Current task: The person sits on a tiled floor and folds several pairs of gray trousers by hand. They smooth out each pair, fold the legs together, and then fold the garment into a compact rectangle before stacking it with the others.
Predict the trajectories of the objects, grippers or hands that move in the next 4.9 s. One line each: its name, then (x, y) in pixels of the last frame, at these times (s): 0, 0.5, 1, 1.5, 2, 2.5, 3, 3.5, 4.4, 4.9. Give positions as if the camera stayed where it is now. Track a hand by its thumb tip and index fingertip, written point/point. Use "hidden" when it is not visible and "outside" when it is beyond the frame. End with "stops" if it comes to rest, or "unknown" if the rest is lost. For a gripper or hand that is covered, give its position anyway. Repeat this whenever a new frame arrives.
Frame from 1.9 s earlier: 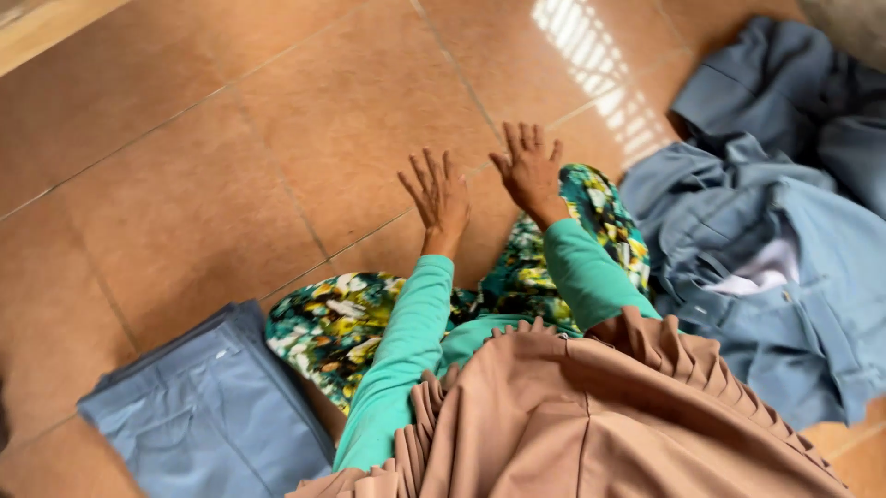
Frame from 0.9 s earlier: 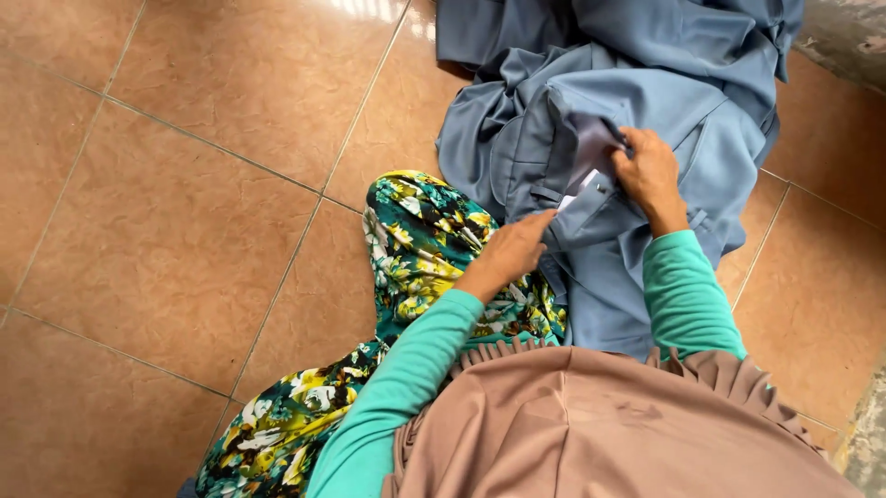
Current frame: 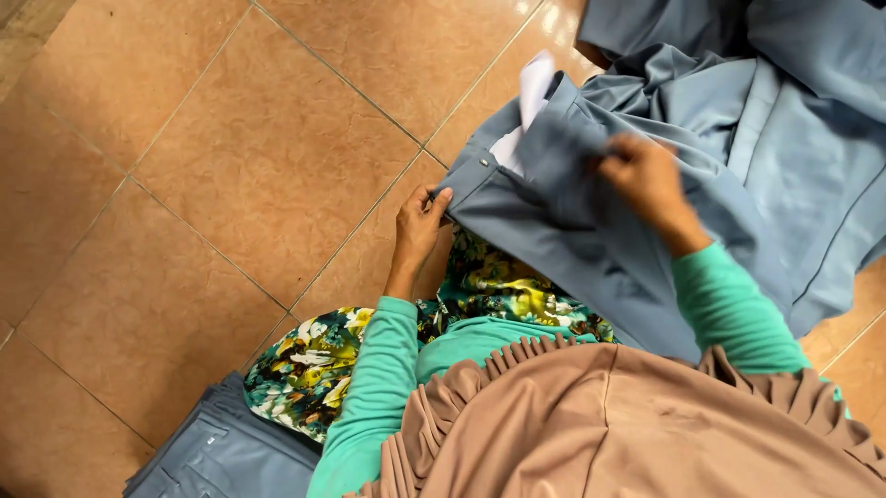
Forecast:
blue-gray trousers: (651, 228) (612, 224) (587, 219) (452, 171) (371, 198) (367, 225) (301, 245) (260, 273) (205, 253) (260, 262)
left hand: (444, 191)/(443, 192) (387, 212)/(388, 209) (407, 173)/(374, 171) (198, 199)/(187, 207) (166, 346)/(162, 370) (254, 297)/(285, 306) (141, 323)/(161, 315) (273, 312)/(320, 300) (104, 365)/(117, 338) (264, 321)/(213, 351)
right hand: (602, 162)/(601, 153) (465, 242)/(442, 218) (470, 272)/(459, 218) (410, 245)/(363, 214) (344, 260)/(327, 251) (334, 302)/(317, 296) (400, 263)/(369, 248) (380, 244)/(366, 240) (330, 184)/(320, 197) (444, 198)/(427, 189)

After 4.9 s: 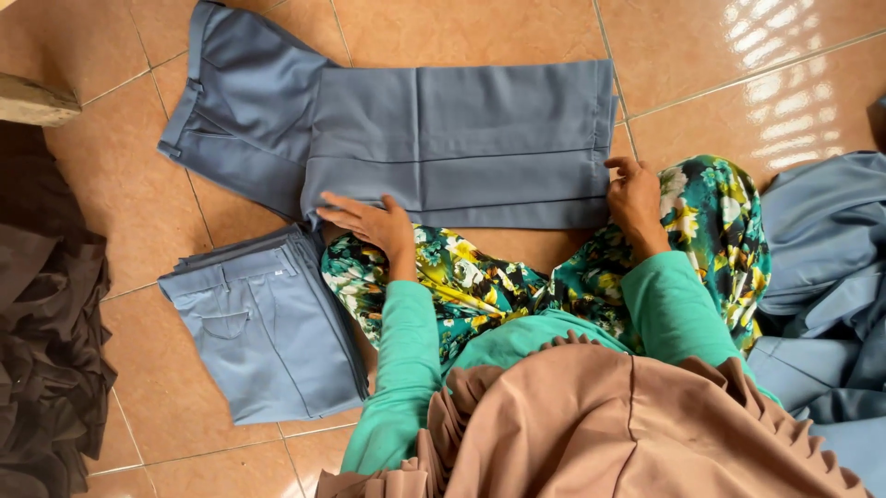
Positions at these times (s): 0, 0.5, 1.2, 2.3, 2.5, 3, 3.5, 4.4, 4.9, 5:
blue-gray trousers: (401, 141) (411, 139) (412, 152) (521, 113) (464, 119) (447, 124) (444, 123) (528, 119) (490, 126) (486, 124)
left hand: (382, 199)/(328, 199) (413, 204)/(412, 198) (418, 221)/(425, 223) (604, 220)/(609, 202) (574, 203)/(585, 187) (440, 207)/(439, 201) (441, 210)/(438, 208) (537, 157)/(544, 144) (431, 174)/(422, 168) (418, 187)/(405, 178)
right hand: (616, 183)/(605, 164) (604, 171)/(605, 144) (585, 185)/(623, 166) (751, 16)/outside (557, 50)/outside (597, 146)/(611, 118) (603, 160)/(617, 127) (587, 81)/(586, 32) (530, 177)/(538, 138) (530, 205)/(540, 161)

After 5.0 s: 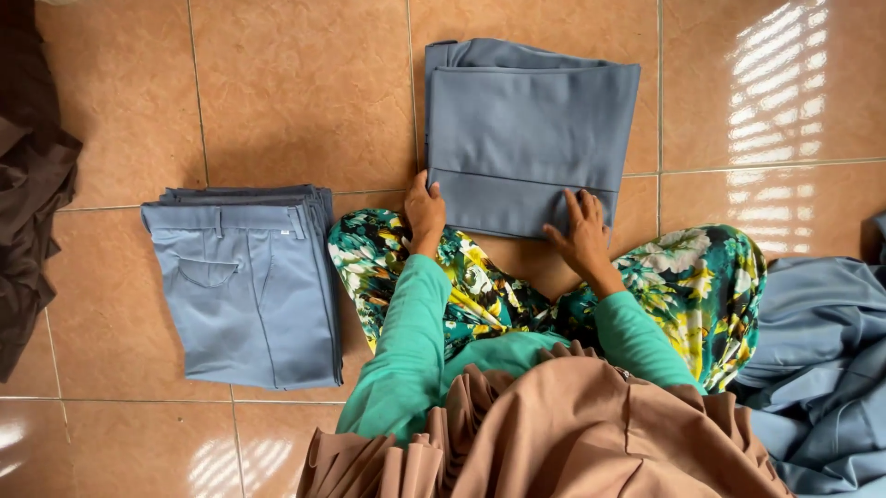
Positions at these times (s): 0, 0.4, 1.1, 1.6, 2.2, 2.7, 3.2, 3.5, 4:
blue-gray trousers: (529, 141) (530, 143) (458, 196) (519, 131) (507, 153) (386, 192) (210, 331) (223, 325) (208, 320)
left hand: (438, 183)/(426, 170) (470, 196)/(427, 184) (431, 201)/(428, 182) (521, 207)/(527, 235) (502, 215)/(488, 215) (330, 227)/(322, 221) (254, 406)/(237, 400) (279, 395)/(255, 404) (257, 268)/(218, 258)
right hand: (547, 229)/(567, 190) (551, 235)/(573, 186) (538, 249)/(520, 227) (559, 233)/(562, 217) (572, 187)/(570, 194) (512, 79)/(528, 86) (279, 248)/(288, 208) (289, 251)/(295, 206) (286, 238)/(256, 209)

